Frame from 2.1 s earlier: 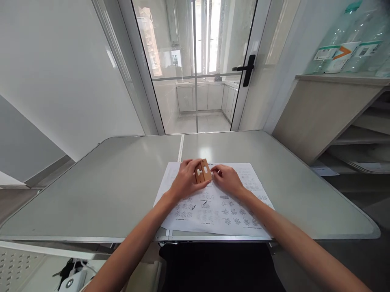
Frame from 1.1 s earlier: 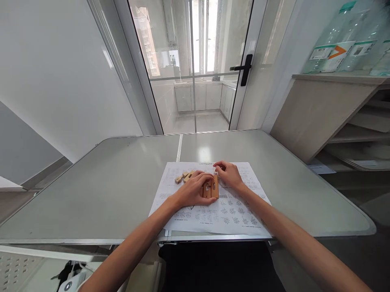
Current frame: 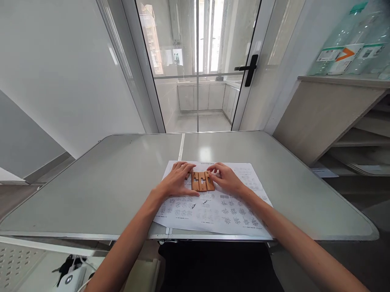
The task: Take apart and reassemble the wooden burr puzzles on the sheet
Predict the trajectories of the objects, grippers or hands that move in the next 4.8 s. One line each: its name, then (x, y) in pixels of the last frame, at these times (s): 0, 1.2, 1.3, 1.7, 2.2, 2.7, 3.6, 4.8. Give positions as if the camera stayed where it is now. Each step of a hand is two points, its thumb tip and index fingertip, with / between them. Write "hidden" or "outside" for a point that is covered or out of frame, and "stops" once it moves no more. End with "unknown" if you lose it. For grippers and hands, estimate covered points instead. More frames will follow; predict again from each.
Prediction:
dark brown notched wooden slat: (195, 181) (196, 174) (197, 174) (202, 175) (203, 173) (202, 174) (200, 172) (198, 178)
dark brown slotted wooden slat: (210, 181) (208, 175) (208, 175) (210, 170) (211, 167) (211, 166) (215, 164) (207, 170)
left hand: (199, 197)/(199, 168) (200, 186)/(199, 165) (201, 186)/(200, 164) (207, 189)/(203, 164) (208, 181)/(208, 165) (206, 182)/(209, 163) (205, 175)/(207, 163) (204, 175)/(205, 175)
right hand: (210, 174)/(208, 173) (207, 184)/(207, 168) (208, 183)/(206, 168) (216, 168)/(207, 167) (217, 165)/(206, 166) (217, 164)/(207, 166) (221, 158)/(212, 165) (212, 175)/(207, 166)

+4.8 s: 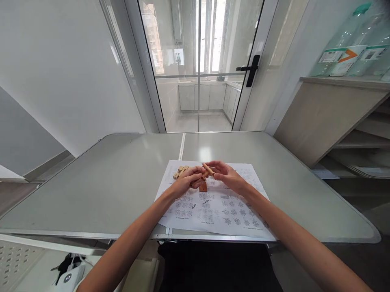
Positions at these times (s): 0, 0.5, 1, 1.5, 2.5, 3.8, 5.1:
dark brown notched wooden slat: (198, 178) (200, 174) (201, 174) (210, 172) (210, 174) (211, 174) (202, 156)
dark brown slotted wooden slat: (208, 170) (209, 166) (208, 169) (206, 171) (203, 175) (202, 175) (200, 164)
left hand: (204, 175)/(205, 175) (204, 168)/(203, 169) (203, 168)/(202, 170) (200, 167)/(198, 171) (202, 169)/(199, 171) (201, 167)/(199, 170) (202, 167)/(192, 157)
right hand: (212, 175)/(208, 166) (213, 171)/(211, 163) (211, 178)/(210, 166) (209, 185)/(209, 167) (206, 189)/(206, 169) (205, 190)/(206, 168) (208, 172)/(212, 166)

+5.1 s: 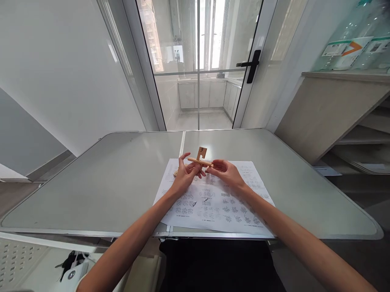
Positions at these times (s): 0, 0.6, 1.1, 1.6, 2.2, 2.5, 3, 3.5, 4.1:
dark brown notched wooden slat: (202, 154) (197, 153) (197, 153) (199, 154) (200, 155) (199, 156) (206, 162) (207, 163) (223, 151)
dark brown notched wooden slat: hidden (206, 178) (213, 163) (211, 163) (211, 163) (211, 163) (206, 172) (209, 171) (221, 158)
dark brown slotted wooden slat: (200, 162) (198, 163) (197, 162) (199, 162) (199, 164) (198, 166) (209, 170) (210, 170) (225, 157)
left hand: (202, 165)/(192, 155) (201, 165)/(191, 155) (201, 164)/(192, 157) (202, 164)/(192, 157) (203, 166)/(193, 157) (204, 167)/(194, 157) (209, 176)/(207, 165) (210, 177)/(206, 163) (209, 173)/(204, 162)
right hand: (208, 170)/(212, 163) (205, 187)/(205, 173) (214, 162)/(213, 161) (216, 164)/(209, 159) (211, 171)/(208, 156) (212, 170)/(207, 157) (206, 180)/(203, 163) (207, 178)/(205, 162) (218, 158)/(225, 150)

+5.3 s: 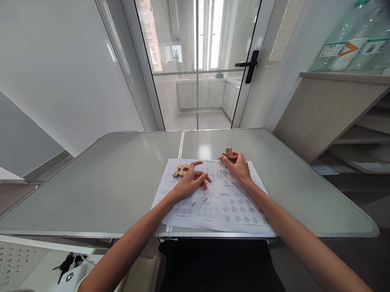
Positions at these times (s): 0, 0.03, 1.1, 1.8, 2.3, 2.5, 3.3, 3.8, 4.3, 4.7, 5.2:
left hand: (209, 174)/(205, 165) (209, 174)/(205, 165) (209, 175)/(206, 167) (208, 175)/(207, 170) (208, 176)/(209, 172) (209, 176)/(209, 175) (209, 177)/(210, 177) stops
right hand: (223, 156)/(231, 154) (223, 156)/(231, 154) (212, 171)/(210, 168) (212, 171)/(209, 169) (212, 171)/(209, 169) stops

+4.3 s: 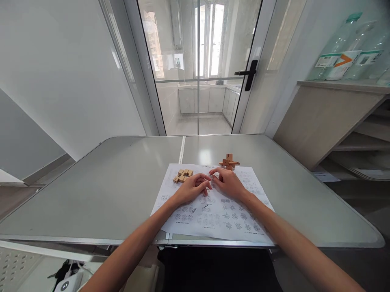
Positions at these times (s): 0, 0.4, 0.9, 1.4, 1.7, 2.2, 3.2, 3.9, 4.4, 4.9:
pale notched wooden block: (183, 176) (183, 176) (183, 176) (183, 176) (183, 176) (183, 176) (190, 177) (201, 180) stops
pale notched wooden block: (188, 174) (188, 174) (188, 174) (188, 174) (188, 174) (191, 176) (194, 178) (205, 180) stops
left hand: (211, 183)/(212, 183) (211, 183)/(212, 183) (212, 183)/(212, 183) (211, 183)/(212, 183) (211, 184)/(212, 184) (207, 177)/(209, 178) (189, 164)/(189, 165) (200, 191)/(200, 166) (190, 189)/(196, 165) (193, 190)/(197, 165)
right hand: (214, 177)/(211, 177) (214, 177)/(211, 177) (213, 177)/(211, 178) (213, 177)/(211, 178) (213, 177)/(211, 178) (213, 177)/(211, 177) (214, 178)/(211, 178) (210, 183)/(209, 175) (207, 189)/(207, 174) (209, 187)/(208, 173)

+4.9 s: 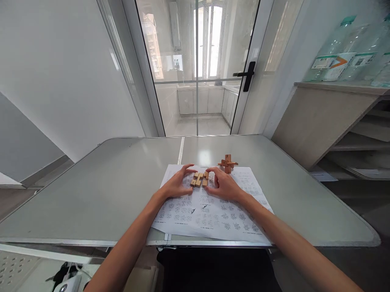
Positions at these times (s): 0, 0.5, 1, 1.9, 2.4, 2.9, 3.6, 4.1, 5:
pale notched wooden block: (194, 180) (193, 179) (191, 172) (194, 171) (195, 171) (196, 173) (200, 173) stops
left hand: (191, 190)/(196, 166) (191, 189)/(196, 168) (192, 178)/(192, 163) (194, 179)/(194, 164) (195, 180)/(195, 165) (197, 180)/(197, 166) (204, 183)/(198, 165) (207, 184)/(198, 166) (210, 184)/(199, 168)
right hand: (207, 187)/(206, 174) (207, 187)/(206, 174) (207, 186)/(206, 172) (207, 185)/(206, 171) (206, 183)/(207, 169) (208, 182)/(207, 165) (207, 183)/(207, 168) (206, 185)/(205, 169) (207, 186)/(203, 172)

